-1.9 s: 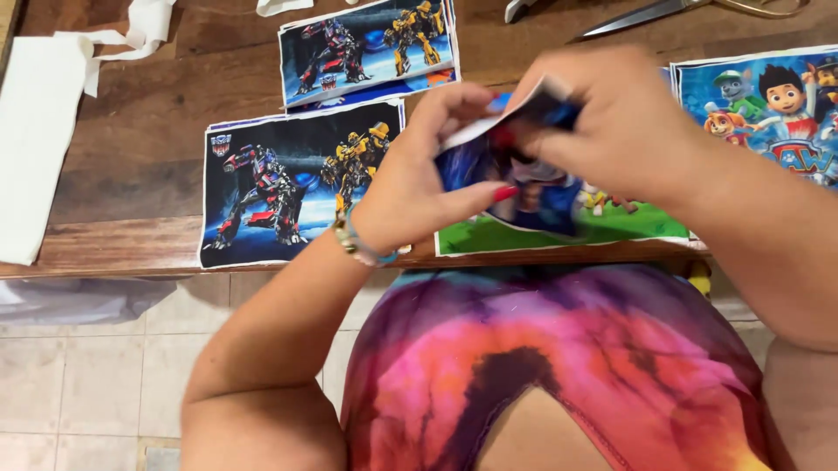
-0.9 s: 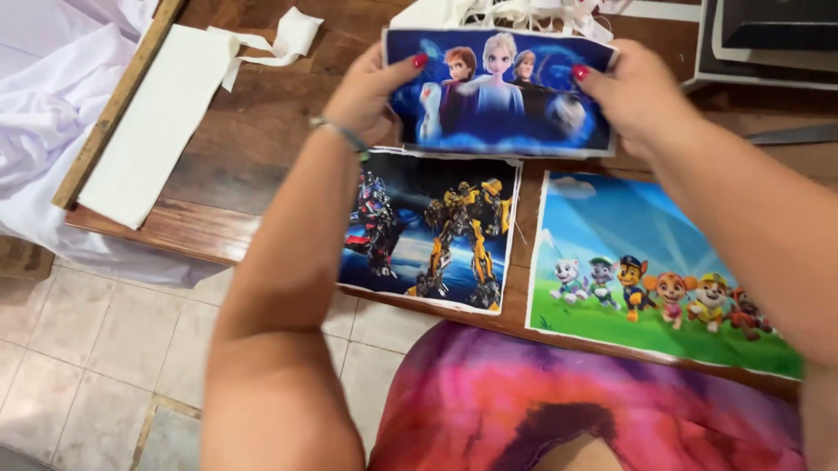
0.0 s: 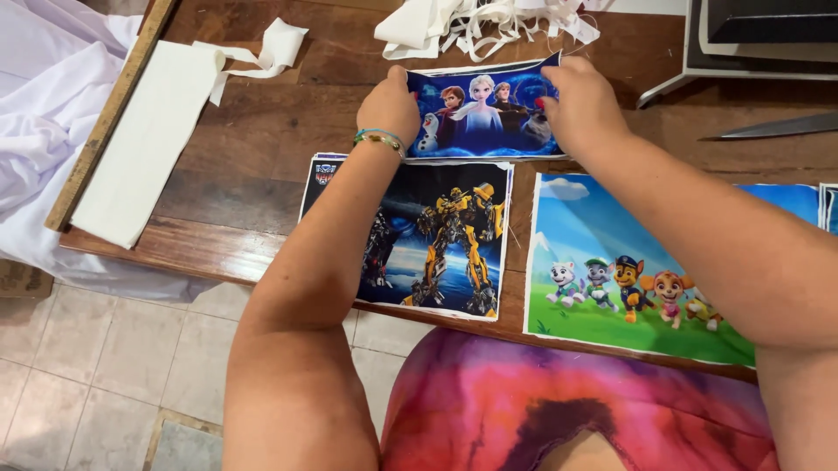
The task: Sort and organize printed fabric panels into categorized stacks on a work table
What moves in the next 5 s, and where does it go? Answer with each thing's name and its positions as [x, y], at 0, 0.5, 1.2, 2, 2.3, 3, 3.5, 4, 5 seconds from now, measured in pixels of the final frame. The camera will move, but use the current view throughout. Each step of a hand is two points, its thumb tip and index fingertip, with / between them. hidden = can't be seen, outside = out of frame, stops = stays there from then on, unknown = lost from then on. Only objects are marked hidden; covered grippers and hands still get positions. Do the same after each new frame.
green and sky-blue Paw Patrol fabric panel: [661, 272] [661, 272] [661, 272] [654, 265] [657, 264] [669, 267] [462, 255] [405, 241] [413, 237]
left hand: [402, 97]/[402, 88] [404, 103]/[400, 52] [465, 102]/[446, 64] [595, 207]/[574, 167] [584, 209]/[578, 161] [573, 270]/[592, 234] [357, 265]/[363, 208] [320, 242]/[310, 185] [370, 218]/[342, 180]
right hand: [546, 98]/[546, 80] [564, 108]/[558, 70] [536, 152]/[540, 95] [749, 239]/[762, 186] [770, 239]/[785, 214] unknown

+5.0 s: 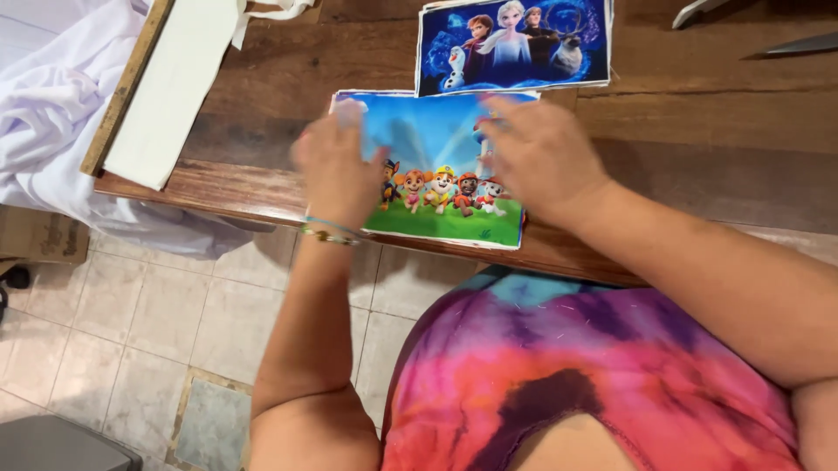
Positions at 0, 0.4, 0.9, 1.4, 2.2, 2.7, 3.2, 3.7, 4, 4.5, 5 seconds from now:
Frozen print fabric panel: [515, 44] [515, 44] [515, 44] [525, 49] [476, 79] [431, 162] stops
left hand: [391, 150]/[364, 109] [392, 153]/[370, 111] [427, 78]/[402, 55] [480, 33]/[466, 22] unknown
right hand: [482, 161]/[477, 122] [460, 204]/[473, 126] [563, 113]/[565, 111] [583, 58]/[602, 36] [542, 74]/[537, 24] [486, 144]/[489, 95] [454, 190]/[455, 135] [516, 190]/[524, 130] outside outside outside

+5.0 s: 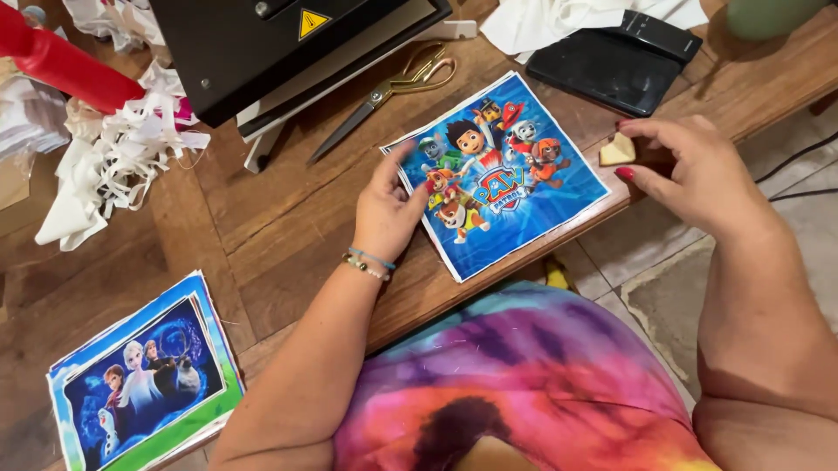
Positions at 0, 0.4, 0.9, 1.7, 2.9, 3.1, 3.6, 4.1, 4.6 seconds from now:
Frozen print fabric panel: [141, 382] [141, 382] [141, 382] [141, 382] [141, 382] [141, 382] [206, 339] [149, 358] [119, 374]
green and sky-blue Paw Patrol fabric panel: [170, 429] [170, 429] [170, 429] [170, 429] [170, 429] [170, 429] [241, 386] [179, 408] [146, 418]
blue Paw Patrol logo fabric panels: [498, 177] [487, 178] [493, 180] [489, 280] [162, 371] [168, 373] [164, 376] [90, 397] [62, 413]
piece of cracker: [617, 150] [643, 179] hidden hidden hidden hidden hidden hidden hidden
left hand: [426, 188]/[410, 141] [459, 207]/[447, 163] [459, 210]/[444, 158] [376, 385]/[390, 373] [119, 408]/[80, 367] [91, 407]/[56, 412] [103, 385]/[72, 406] [42, 401]/[15, 434] [25, 414]/outside
right hand: [625, 172]/[625, 132] [666, 192]/[628, 164] [520, 400]/[511, 414] [493, 194]/[490, 195] [164, 326]/[176, 289] [199, 311]/[195, 283] [257, 274]/[241, 251] [296, 255]/[284, 234] [326, 248]/[311, 233]

